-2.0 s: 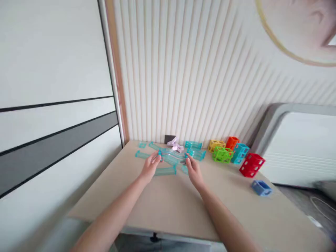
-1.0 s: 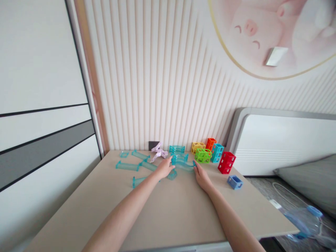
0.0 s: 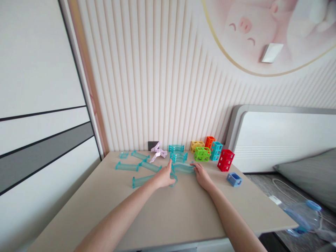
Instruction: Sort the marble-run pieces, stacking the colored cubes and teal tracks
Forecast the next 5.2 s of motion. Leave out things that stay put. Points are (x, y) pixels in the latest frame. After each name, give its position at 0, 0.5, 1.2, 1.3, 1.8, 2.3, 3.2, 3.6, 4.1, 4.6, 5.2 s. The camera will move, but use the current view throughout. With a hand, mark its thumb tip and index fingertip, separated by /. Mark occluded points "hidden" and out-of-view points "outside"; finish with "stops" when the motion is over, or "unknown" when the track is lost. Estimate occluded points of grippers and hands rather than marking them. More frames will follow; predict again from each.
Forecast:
straight teal track: (143, 181) (143, 181) (143, 181) (143, 181) (145, 180) (143, 183) (141, 185) (142, 186) (143, 186) (139, 184) (137, 191)
left hand: (174, 181)/(171, 160) (177, 183)/(175, 165) (173, 181)/(173, 164) (166, 178)/(168, 166) (144, 186)/(147, 178) (142, 188)/(146, 182) (138, 186)/(143, 177) (144, 189)/(149, 180) (144, 188)/(149, 182) (144, 183)/(147, 172) (139, 174)/(142, 168)
right hand: (195, 167)/(190, 165) (193, 168)/(189, 164) (194, 169)/(191, 161) (194, 169)/(189, 162) (172, 185)/(169, 178) (172, 186)/(170, 181) (172, 190)/(168, 182) (172, 187)/(168, 179) (171, 179)/(167, 177) (144, 182)/(145, 176) (147, 191)/(146, 186)

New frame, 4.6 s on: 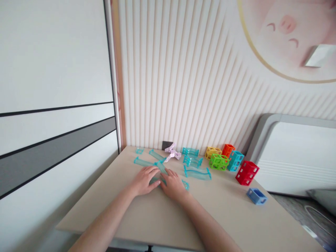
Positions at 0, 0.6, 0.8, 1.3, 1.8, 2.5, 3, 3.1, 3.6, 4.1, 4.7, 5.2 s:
small teal curved track: (185, 185) (185, 185) (185, 185) (185, 185) (185, 185) (189, 188) (188, 187) (187, 184) (175, 164) (176, 172) (203, 167) (221, 177)
small teal curved track: (140, 150) (140, 150) (140, 150) (140, 150) (140, 150) (140, 151) (141, 152) (142, 151) (168, 164) (174, 173) (203, 170) (221, 179)
straight teal track: (156, 181) (154, 188) (155, 192) (158, 201) (160, 206) (163, 196) stops
straight teal track: (162, 169) (162, 169) (162, 169) (164, 179) (164, 184) (176, 178) stops
left hand: (159, 181)/(162, 171) (155, 171)/(157, 166) (155, 171)/(157, 166) (154, 172)/(157, 169) (155, 173)/(156, 168) (136, 153)/(140, 145) (140, 155)/(141, 156) (142, 154)/(143, 156) (168, 162)/(168, 166) (173, 170)/(171, 176) (173, 175)/(175, 177) (171, 174)/(173, 179)
right hand: (159, 180)/(160, 174) (161, 189)/(160, 184) (163, 192)/(160, 186) (166, 199)/(162, 192) (168, 202)/(163, 197) (185, 194)/(182, 183) (186, 194)/(181, 181) (186, 192)/(182, 178) (173, 171)/(176, 157) (173, 179)/(174, 163) (202, 174)/(200, 157) (225, 182)/(214, 168)

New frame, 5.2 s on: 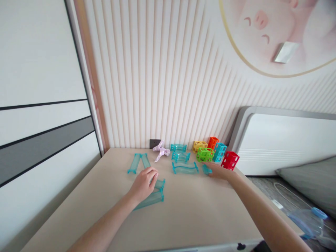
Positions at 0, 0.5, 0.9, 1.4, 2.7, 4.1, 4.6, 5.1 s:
straight teal track: (150, 200) (150, 200) (150, 200) (141, 203) (146, 183) stops
straight teal track: (159, 184) (159, 184) (147, 182) (144, 179) (146, 174) hidden (146, 176) (146, 176)
lilac snake twist puzzle: (162, 150) (162, 150) (162, 150) (162, 150) (159, 147) (153, 166) (152, 166) (159, 171)
left hand: (157, 174)/(160, 178) (153, 170)/(155, 173) (147, 175)/(150, 168) (144, 173)/(147, 166) (146, 177)/(148, 168) (147, 167)/(147, 157) (140, 165)/(142, 154) (145, 172)/(149, 164)
right hand: (211, 174)/(200, 161) (207, 168)/(199, 157) (154, 181)/(150, 177) (150, 203)/(147, 193) (156, 155)/(156, 152) (159, 177)/(154, 166) (162, 172)/(156, 170) (172, 166)/(169, 177)

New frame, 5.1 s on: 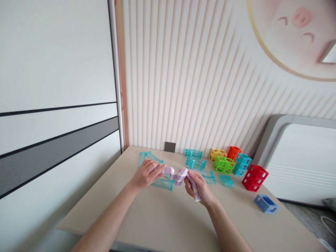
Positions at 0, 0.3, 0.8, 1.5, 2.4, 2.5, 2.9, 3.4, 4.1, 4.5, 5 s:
lilac snake twist puzzle: (175, 174) (170, 174) (173, 185) (176, 179) (172, 183) (173, 183) (173, 183) (172, 177) (171, 178) stops
left hand: (161, 173)/(166, 166) (158, 169)/(163, 164) (163, 177)/(169, 177) (165, 174)/(170, 172) (167, 174)/(172, 170) (168, 174)/(171, 170) (167, 175)/(172, 170) (166, 173)/(171, 168) (168, 176)/(173, 170) (167, 178)/(171, 174) (170, 187)/(169, 179)
right hand: (188, 171)/(185, 182) (186, 174)/(174, 168) (177, 184)/(172, 189) (178, 172)/(175, 175) (176, 175)/(178, 176) (176, 175)/(178, 176) (177, 177)/(176, 176) (174, 179)/(175, 170) (176, 183)/(172, 175) (175, 185)/(174, 181) (176, 187)/(172, 176)

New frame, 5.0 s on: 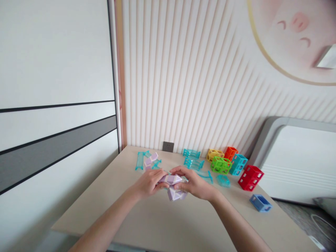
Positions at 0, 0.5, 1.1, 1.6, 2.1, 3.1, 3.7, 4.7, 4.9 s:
left hand: (169, 187)/(167, 179) (169, 181)/(165, 176) (175, 181)/(168, 183) (172, 182)/(164, 182) (169, 181)/(164, 178) (169, 180)/(168, 176) (167, 183)/(166, 178) (174, 187)/(174, 182) (173, 193)/(170, 191)
right hand: (174, 187)/(171, 176) (179, 178)/(175, 176) (180, 185)/(178, 180) (176, 183)/(177, 181) (177, 181)/(178, 181) (178, 180)/(179, 193) (187, 178)/(183, 188) (179, 181)/(178, 179) (181, 193)/(175, 174)

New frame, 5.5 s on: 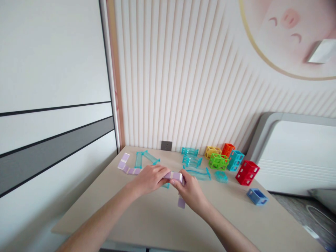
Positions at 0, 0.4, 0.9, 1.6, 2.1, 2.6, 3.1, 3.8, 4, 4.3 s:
lilac snake twist puzzle: (170, 175) (169, 172) (166, 183) (167, 181) (155, 172) (163, 180) (167, 175) (167, 166) (170, 155) (191, 164)
left hand: (170, 180)/(167, 176) (171, 178)/(166, 174) (165, 179)/(164, 179) (165, 178)/(174, 177) (167, 185)/(170, 186) (167, 178)/(166, 177) (169, 177)/(168, 173) (153, 163)/(159, 161) (152, 159)/(154, 156) (176, 172)/(178, 163)
right hand: (171, 178)/(179, 182) (175, 174)/(172, 180) (175, 184)/(170, 201) (176, 184)/(174, 194) (170, 190)/(170, 201) (169, 199)/(171, 184) (176, 184)/(176, 178) (196, 170)/(203, 183) (217, 158)/(206, 161) (181, 168)/(178, 163)

